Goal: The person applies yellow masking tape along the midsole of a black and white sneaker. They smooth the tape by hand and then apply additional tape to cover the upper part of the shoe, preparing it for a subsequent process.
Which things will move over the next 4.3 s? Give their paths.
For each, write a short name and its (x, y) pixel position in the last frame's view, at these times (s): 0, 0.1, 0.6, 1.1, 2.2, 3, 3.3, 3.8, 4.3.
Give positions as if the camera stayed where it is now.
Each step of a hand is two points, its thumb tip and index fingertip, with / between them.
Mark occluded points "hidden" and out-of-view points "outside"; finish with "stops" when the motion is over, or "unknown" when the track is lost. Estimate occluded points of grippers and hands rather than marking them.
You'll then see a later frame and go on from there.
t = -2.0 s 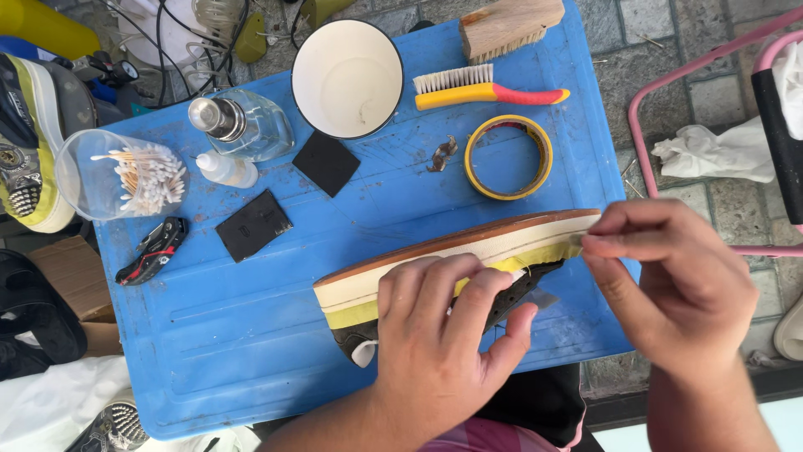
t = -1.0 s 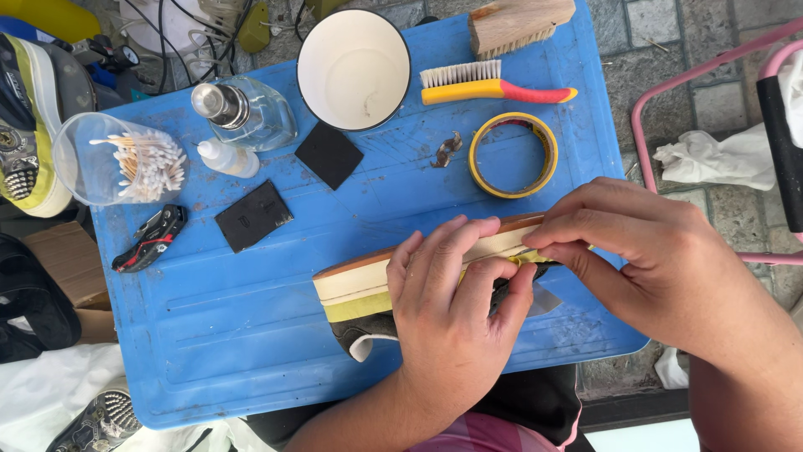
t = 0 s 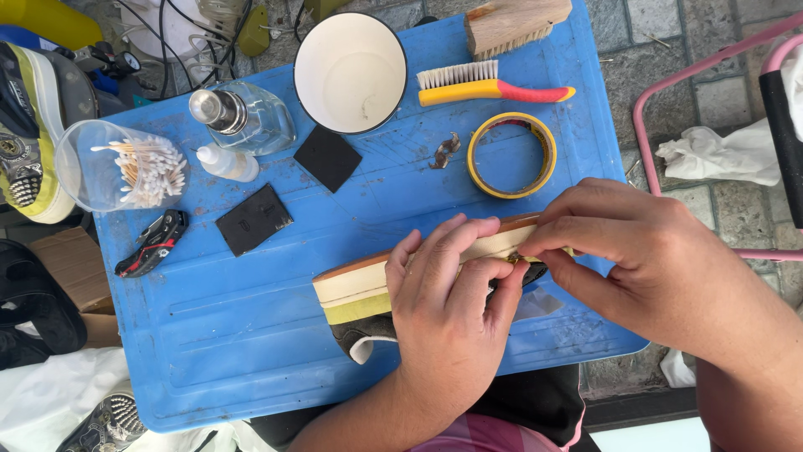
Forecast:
small metal blade: hidden hidden hidden hidden hidden hidden hidden (531, 272) (504, 272)
left hand: (525, 268)/(499, 271) (524, 267)/(499, 271) (524, 265)/(501, 270) (525, 270)/(503, 269) (544, 310)/(531, 304) (473, 424)/(467, 400) (487, 358)/(494, 338) (474, 338)/(468, 322) (474, 268)/(491, 230)
right hand: (545, 271)/(528, 248) (545, 272)/(530, 252) (553, 275)/(532, 251) (559, 265)/(551, 243) (544, 265)/(539, 250) (562, 300)/(537, 265) (564, 279)/(563, 262) (550, 286)/(557, 264) (524, 271)/(520, 270)

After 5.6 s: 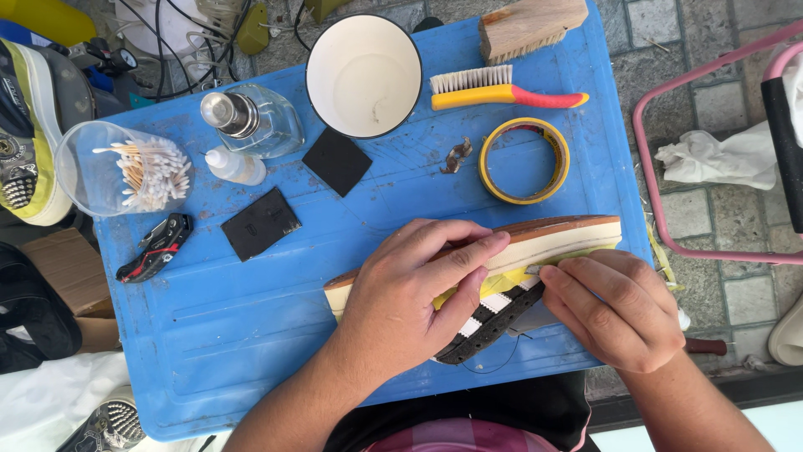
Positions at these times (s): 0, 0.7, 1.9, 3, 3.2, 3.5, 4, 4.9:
black and white sneaker: (470, 286) (470, 287) (468, 297) (436, 292) (414, 291) (407, 296) (380, 268) (404, 246)
small metal blade: (533, 269) (538, 270) (506, 281) (610, 213) (551, 220) (534, 198) (508, 154) (558, 142)
strip of yellow masking tape: hidden hidden hidden hidden hidden (449, 310) (402, 265) (434, 247)
left hand: (484, 273)/(506, 237) (481, 273)/(505, 235) (449, 276)/(473, 250) (353, 313)/(376, 264) (333, 309)/(351, 268) (334, 277)/(357, 259) (308, 265)/(295, 229) (389, 268)/(358, 258)
right hand: (541, 273)/(554, 269) (548, 269)/(559, 270) (526, 292)/(523, 282) (616, 218)/(623, 209) (560, 226)/(564, 219) (542, 205)/(546, 204) (523, 157)/(527, 153) (571, 159)/(573, 161)

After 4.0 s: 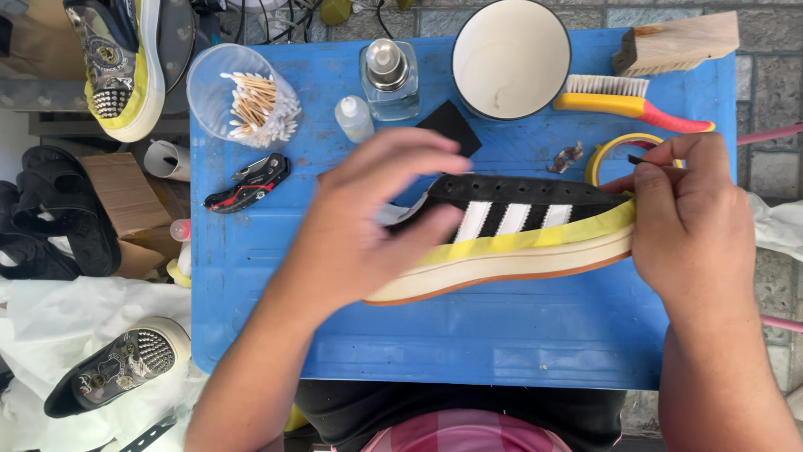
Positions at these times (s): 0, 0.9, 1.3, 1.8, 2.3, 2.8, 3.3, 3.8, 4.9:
black and white sneaker: (496, 239) (511, 225) (510, 227) (514, 230) (506, 229) (506, 228) (484, 243) (456, 241) (458, 242)
small metal blade: (635, 159) (681, 159) (685, 164) (686, 167) (689, 165) (685, 168) (557, 243) (433, 254) hidden
strip of yellow masking tape: (527, 239) (548, 233) (548, 238) (540, 243) (526, 241) (524, 237) (507, 254) stops
left hand: (446, 216)/(445, 177) (503, 240)/(479, 223) (502, 241)/(478, 230) (477, 244)/(480, 234) (433, 248)/(425, 236) (431, 252)/(427, 227) (428, 249)/(427, 213) stops
right hand: (653, 164)/(656, 162) (690, 178)/(692, 180) (691, 186)/(695, 181) (689, 187)/(692, 182) (695, 192)/(686, 179) (685, 189)/(688, 187) (578, 242)/(575, 222) (465, 253)/(442, 237) (467, 269)/(436, 243)

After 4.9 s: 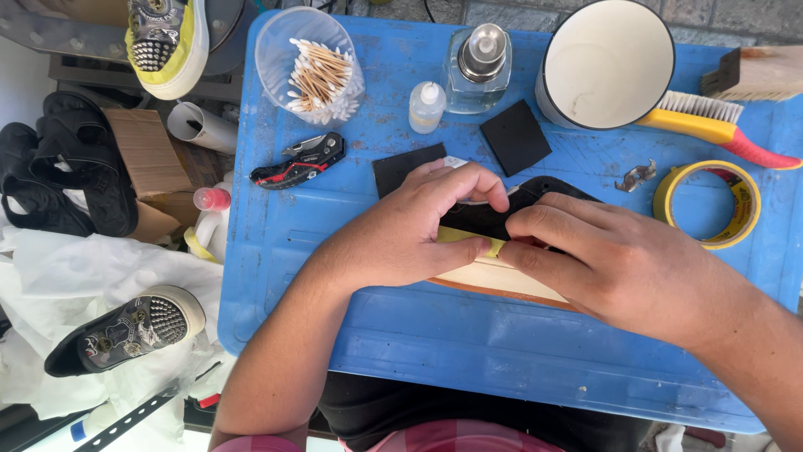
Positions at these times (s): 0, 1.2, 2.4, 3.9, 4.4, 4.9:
black and white sneaker: (527, 249) (530, 247) (554, 248) (559, 257) (564, 264) (543, 260)
small metal blade: hidden hidden hidden (698, 259) (697, 281) (696, 282)
strip of yellow masking tape: (565, 267) (565, 267) (565, 267) (593, 288) (553, 277) (413, 307)
left hand: (485, 251)/(499, 208) (487, 252)/(501, 210) (594, 275)/(538, 204) (587, 278)/(585, 268) (557, 269)/(549, 260) (424, 303)/(425, 290)
right hand: (535, 278)/(510, 247) (540, 268)/(515, 236) (668, 298)/(651, 274) (695, 259)/(706, 254) (690, 276)/(704, 279) (694, 279)/(709, 281)

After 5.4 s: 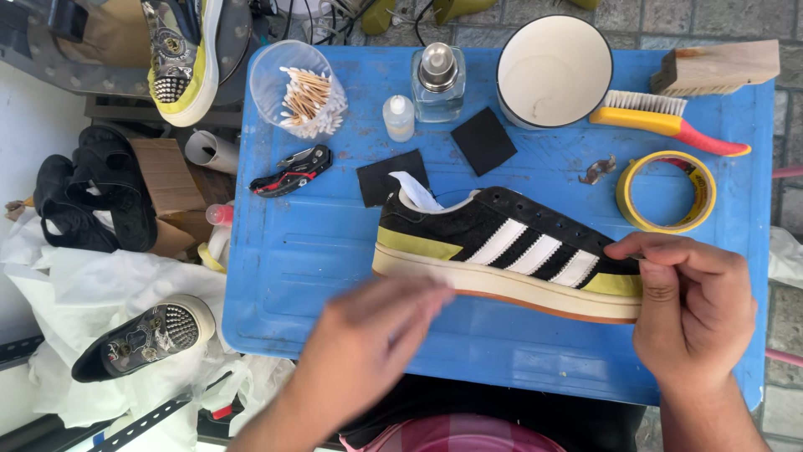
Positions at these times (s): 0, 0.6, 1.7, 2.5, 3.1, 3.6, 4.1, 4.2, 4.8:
black and white sneaker: (514, 255) (519, 261) (526, 243) (519, 252) stops
roll of yellow masking tape: (665, 192) (665, 192) (665, 192) (747, 199) (660, 367) (626, 386) (645, 380) (638, 377) (630, 352)
small metal blade: (637, 255) (643, 259) (691, 263) (686, 295) stops
left hand: (432, 314)/(442, 295) (450, 265)/(448, 258) (476, 243)/(448, 218) (382, 289)/(389, 279) (588, 377)/(603, 330) (591, 385)/(599, 366) (566, 363)/(563, 349) (571, 383)/(563, 343) (568, 350)/(569, 338)
right hand: (650, 254)/(665, 252) (660, 265)/(676, 265) (700, 267)/(710, 269) (707, 246)/(730, 237) (622, 403)/(649, 396) (621, 431)/(628, 419) (631, 423)/(634, 405) (627, 423)/(630, 403) (633, 400)/(631, 375)

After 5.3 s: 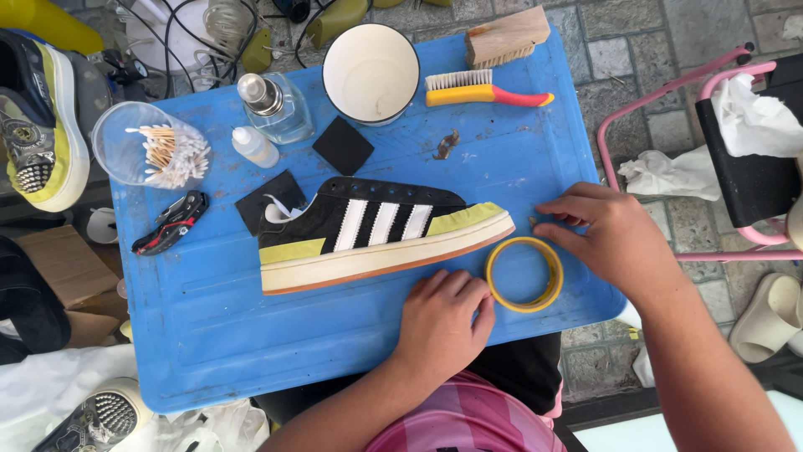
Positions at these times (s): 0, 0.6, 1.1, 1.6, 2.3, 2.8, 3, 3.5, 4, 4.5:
roll of yellow masking tape: (523, 274) (547, 236) (569, 220) (571, 219) (572, 222) (565, 217) (565, 217) (565, 217) (581, 248) (452, 222)
small metal blade: (533, 222) hidden hidden (550, 255) hidden hidden hidden (557, 151) stops
small scrap of yellow tape: hidden hidden hidden hidden hidden (515, 282) (478, 286) (468, 287) (454, 289) (435, 291)
left hand: (486, 301)/(480, 303) (530, 274)/(519, 271) (541, 262)/(537, 256) (541, 260)/(535, 254) (535, 265)/(531, 259) (515, 289)/(507, 285) (480, 284)/(463, 287) (543, 261)/(527, 258) (543, 277)/(538, 268) (403, 272)/(390, 264)
right hand: (542, 234)/(542, 211) (571, 242)/(572, 225) (563, 255)/(575, 250) (561, 268)/(564, 255) (552, 270)/(550, 255) (571, 271)/(574, 262) (602, 220)/(608, 215) (604, 198)/(589, 173) (573, 299)/(568, 270) (462, 294)/(446, 236)

